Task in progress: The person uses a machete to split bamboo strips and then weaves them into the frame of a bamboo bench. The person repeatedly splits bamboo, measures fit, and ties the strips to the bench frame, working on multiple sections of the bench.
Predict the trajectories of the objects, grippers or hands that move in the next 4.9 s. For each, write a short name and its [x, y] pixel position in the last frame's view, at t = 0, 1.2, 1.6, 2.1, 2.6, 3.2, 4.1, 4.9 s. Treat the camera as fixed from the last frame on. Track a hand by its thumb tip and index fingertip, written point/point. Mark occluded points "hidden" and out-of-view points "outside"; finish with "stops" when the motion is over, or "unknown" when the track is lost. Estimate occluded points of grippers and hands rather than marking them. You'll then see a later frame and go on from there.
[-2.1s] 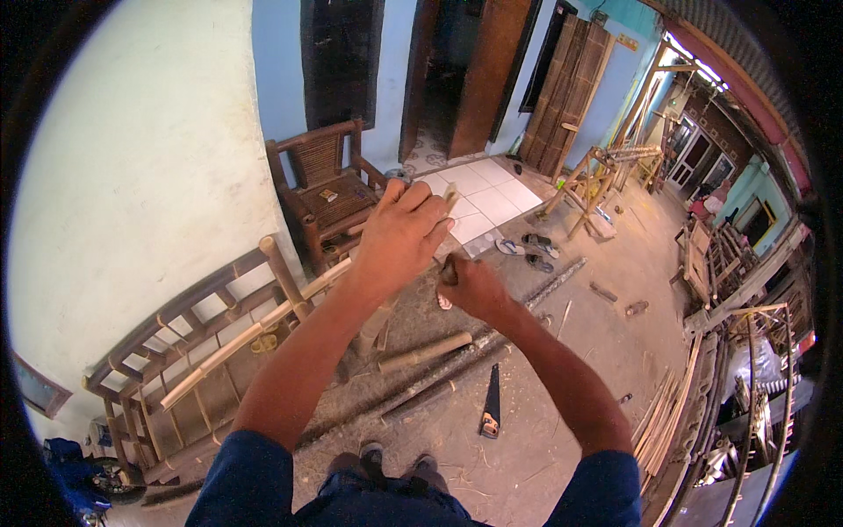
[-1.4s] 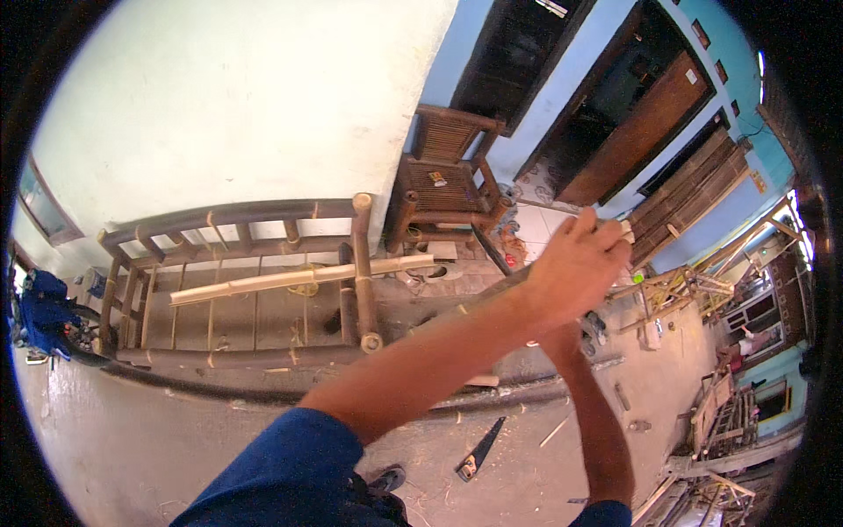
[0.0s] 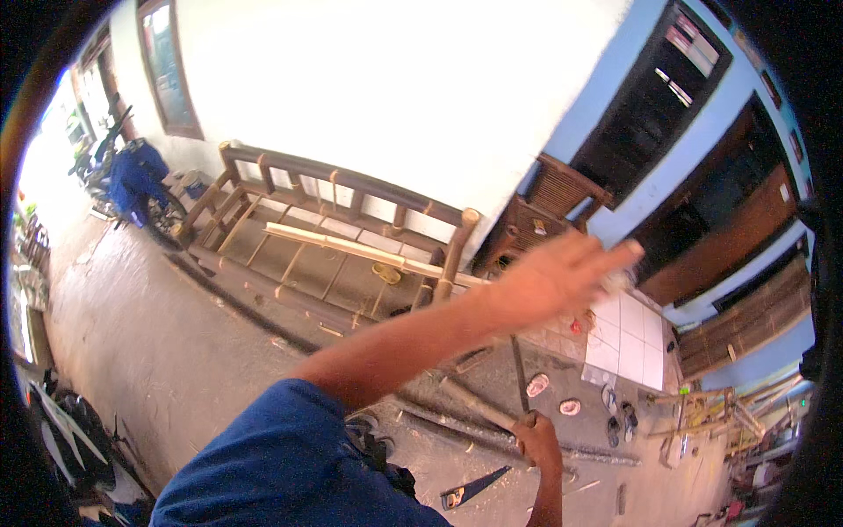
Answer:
machete: [520, 382] [467, 440] [405, 421] [388, 428] [381, 412] [399, 445] [383, 460] [373, 501]
long dark bamboo slat: [520, 323] [296, 302] [296, 286] [263, 271] [289, 273] [349, 242] [376, 246] [376, 246]
left hand: [599, 299]/[626, 245] [174, 232]/[198, 224] [133, 244]/[150, 247] [128, 244]/[134, 262] [151, 234]/[165, 252] [245, 193]/[242, 200] [261, 331]/[263, 336] [256, 374]/[254, 379]
right hand: [514, 427]/[522, 436] [446, 459]/[449, 463] [385, 436]/[393, 440] [374, 455]/[380, 452] [367, 444]/[368, 438] [369, 467]/[378, 463] [358, 477]/[359, 482] [356, 506]/[352, 510]

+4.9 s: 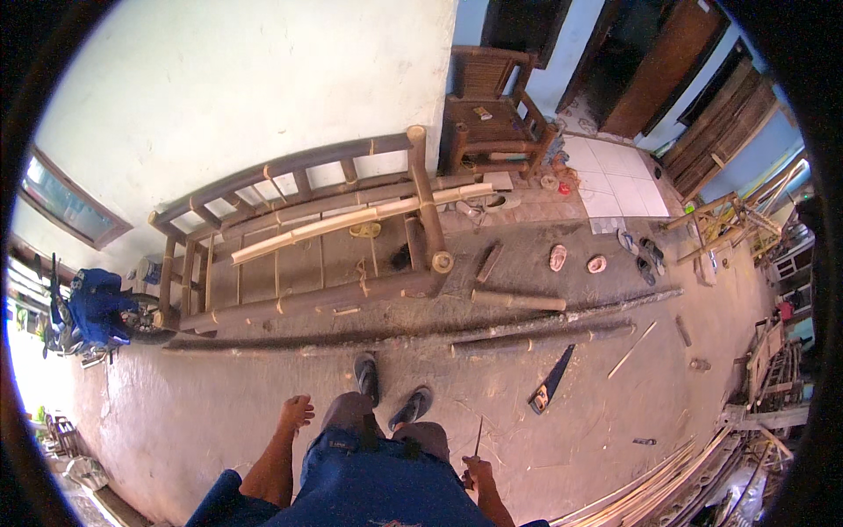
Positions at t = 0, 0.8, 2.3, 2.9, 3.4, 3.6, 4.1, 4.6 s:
machete: [477, 444] hidden [485, 264] [470, 136] stops
wide split bamboo slat with pale inside: [362, 216] [362, 216] [362, 216] [362, 216] [362, 216] [383, 253] [354, 254] [330, 243]
left hand: [306, 395]/[308, 400] [305, 309]/[307, 317] [399, 25]/[375, 4] [400, 30]/[383, 11] [374, 29]/[365, 11] [366, 30]/[360, 13] [363, 28]/[362, 15] [417, 84]/[412, 58]
right hand: [465, 457]/[463, 463] [452, 426]/[448, 435] [470, 276]/[474, 283] [474, 153]/[478, 152] [454, 177]/[458, 174] [450, 212]/[455, 203] [460, 222]/[468, 213] [405, 220]/[409, 207]

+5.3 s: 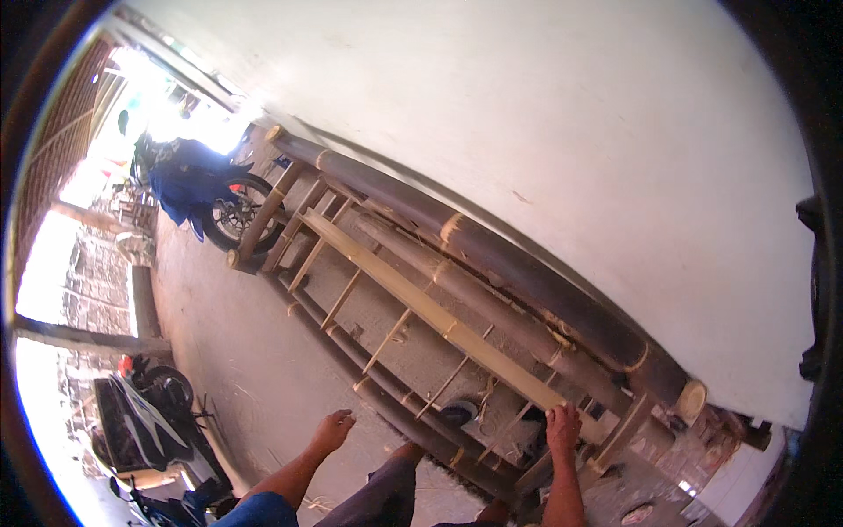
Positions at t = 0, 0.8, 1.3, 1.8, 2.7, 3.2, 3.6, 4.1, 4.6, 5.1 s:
wide split bamboo slat with pale inside: [428, 310] [450, 329] [405, 336] [278, 356] outside outside outside outside outside outside
left hand: [354, 418]/[350, 412] [430, 317]/[431, 321] [438, 355]/[436, 353] [180, 327]/[222, 287] outside unknown
right hand: [550, 412]/[556, 411] [547, 418]/[554, 413] [559, 437]/[566, 427] [463, 458]/[472, 446] outside outside outside outside unknown

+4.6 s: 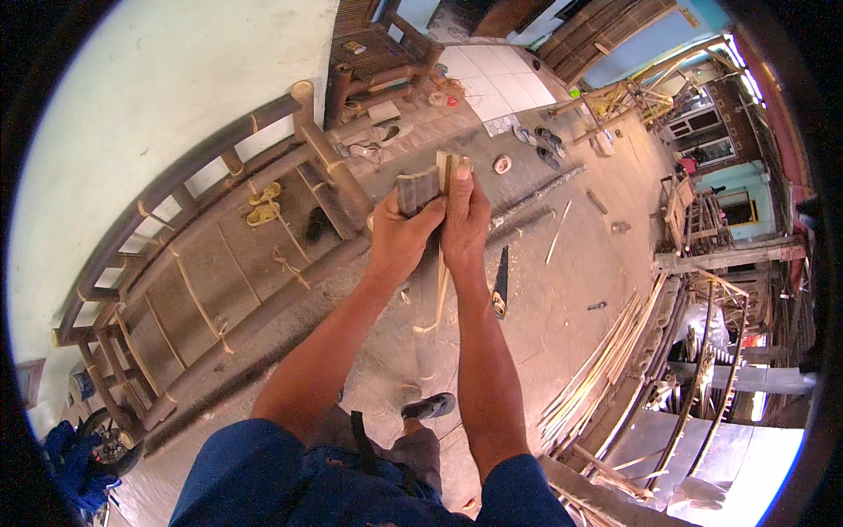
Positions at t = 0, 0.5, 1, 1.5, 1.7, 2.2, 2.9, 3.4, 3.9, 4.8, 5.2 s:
wide split bamboo slat with pale inside: [423, 290] [443, 288] [406, 312] [335, 271] [327, 275] stops
bunch of narrow bamboo strips: [450, 257] [476, 200] [449, 240] [441, 238] [405, 245] [373, 250] [347, 288] [348, 300] [353, 324] [316, 274] [305, 288]
left hand: [444, 198]/[445, 189] [483, 226]/[480, 223] [407, 250]/[408, 249] [303, 156]/[270, 154] [333, 159]/[313, 152] [338, 158]/[343, 177] [265, 227]/[287, 236] [202, 299]/[237, 295] [166, 400]/[195, 383] [246, 192]/[271, 205] [235, 219]/[264, 243]
right hand: [462, 171]/[445, 180] [480, 148]/[477, 167] [475, 136]/[476, 149] [446, 150]/[452, 142] [404, 148]/[396, 152] [356, 163]/[359, 180] [327, 182]/[330, 196] [395, 140]/[386, 170] [491, 114]/[480, 136] [275, 218]/[284, 221] [270, 237]/[272, 249]

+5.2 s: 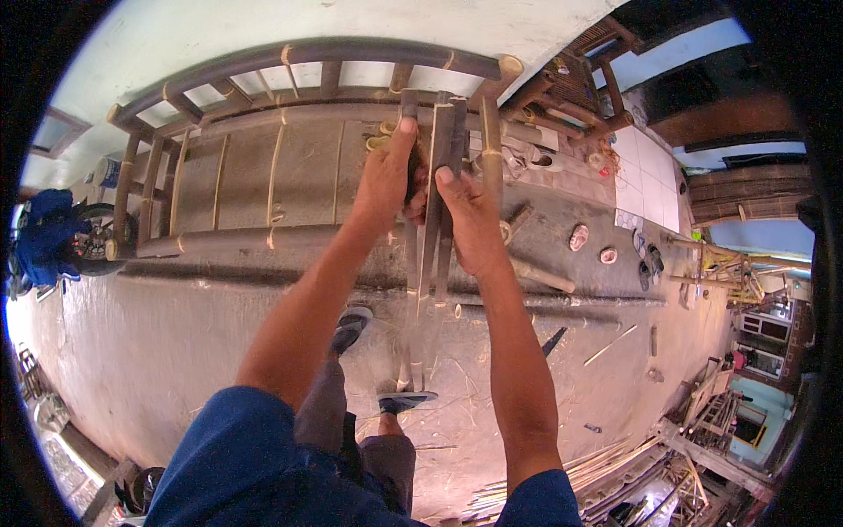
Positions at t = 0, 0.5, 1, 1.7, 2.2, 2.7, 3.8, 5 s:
bunch of narrow bamboo strips: [428, 250] [447, 303] [539, 341] [558, 332] [443, 373] outside [308, 471] [292, 208]
left hand: [407, 124]/[415, 171] [330, 198]/[363, 232] [250, 230]/[290, 252] [375, 206]/[399, 225] [500, 325]/[497, 307] [539, 420]/[543, 387] [397, 431]/[387, 387] [220, 225]/[207, 222]
right hand: [437, 171]/[420, 184] [481, 190]/[464, 216] [620, 236]/[592, 250] [603, 235]/[578, 248] [517, 286]/[508, 282] [606, 401]/[568, 389] [639, 507]/[648, 486] [385, 197]/[371, 195]

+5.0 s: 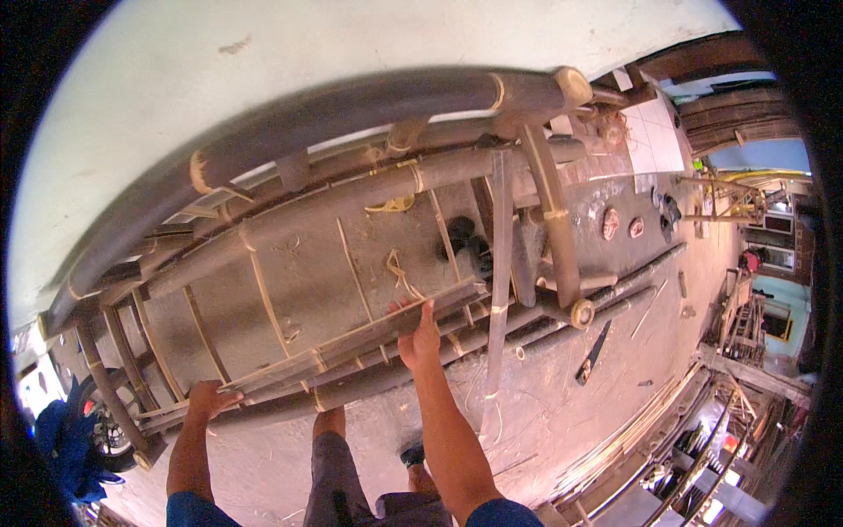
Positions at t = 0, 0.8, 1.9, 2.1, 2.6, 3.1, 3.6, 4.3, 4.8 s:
wide split bamboo slat with pale inside: [499, 290] [499, 290] [458, 284] [466, 277] [494, 310] [422, 365] [422, 313] [405, 505] outside
bunch of narrow bamboo strips: [323, 357] [333, 355] [326, 407] stops
thin bamboo strip: hidden hidden hidden hidden [559, 292] [547, 318] [502, 314] [555, 352] [567, 344]
left hand: [243, 398]/[221, 389] [262, 373]/[251, 376] [463, 222]/[449, 217] [501, 191]/[494, 207] [556, 222]/[537, 236] [430, 360]/[449, 362] [433, 276]/[449, 296] outside/[384, 502] outside
right hand: [435, 303]/[414, 302] [455, 310]/[438, 313] [449, 332]/[481, 313] [482, 308]/[492, 289] [586, 201]/[559, 232] [618, 200]/[581, 227] [532, 232]/[483, 276] [636, 224]/[607, 247] [656, 227]/[632, 236]

